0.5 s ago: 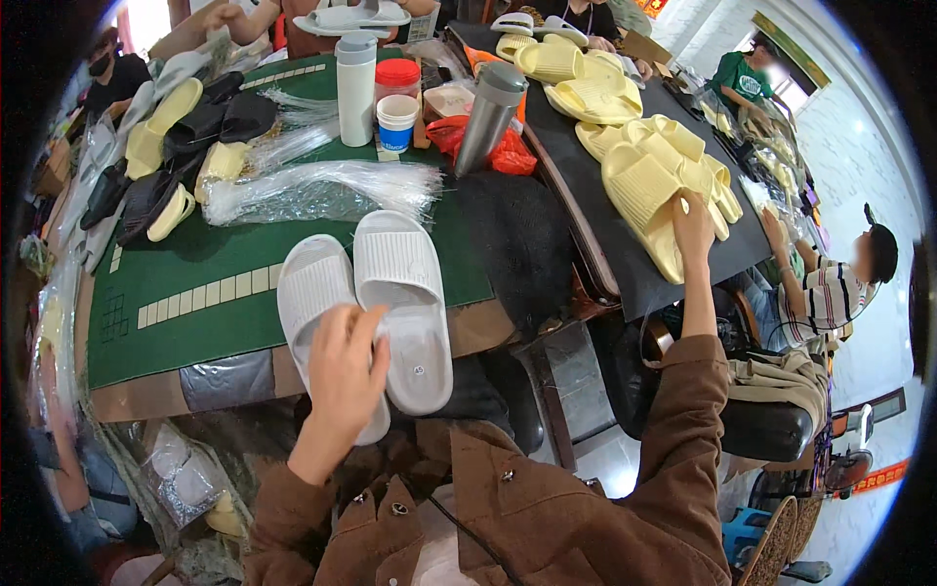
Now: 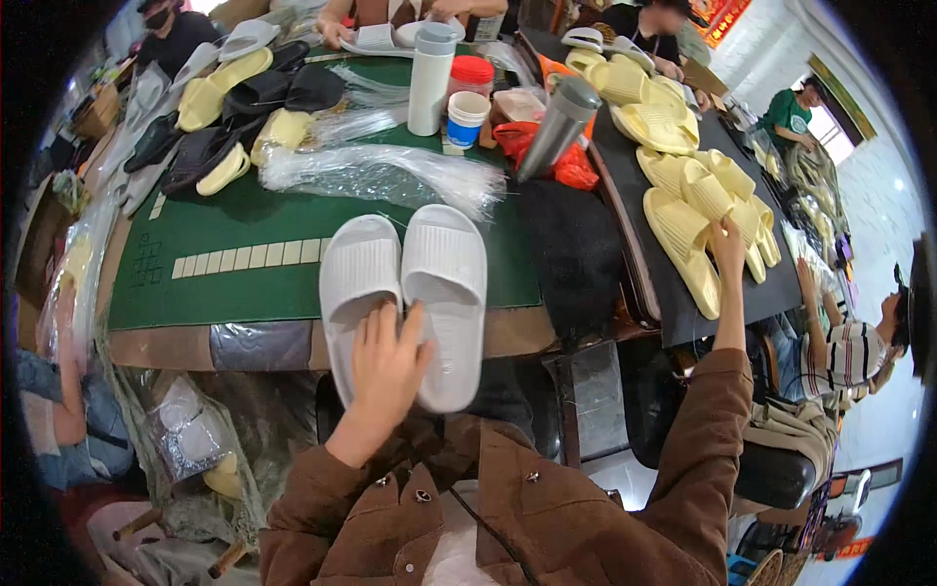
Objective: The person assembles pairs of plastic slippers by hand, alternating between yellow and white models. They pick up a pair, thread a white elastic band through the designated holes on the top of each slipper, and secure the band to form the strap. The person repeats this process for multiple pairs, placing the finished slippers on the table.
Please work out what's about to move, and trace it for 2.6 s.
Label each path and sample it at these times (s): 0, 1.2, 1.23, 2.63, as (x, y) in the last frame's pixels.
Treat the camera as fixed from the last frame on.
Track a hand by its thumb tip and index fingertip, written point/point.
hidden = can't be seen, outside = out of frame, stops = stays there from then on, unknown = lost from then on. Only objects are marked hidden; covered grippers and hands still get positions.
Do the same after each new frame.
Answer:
pair of white slippers: (404, 305) (143, 295) stops
pair of yellow slippers: (703, 193) (571, 287) (544, 290) (409, 302)
left hand: (421, 349)/(412, 305) (192, 285)/(182, 259) (206, 281)/(198, 253) (415, 284)/(420, 245)
right hand: (711, 222)/(716, 220) (619, 261)/(614, 268) (589, 264)/(585, 268) (567, 177)/(568, 158)

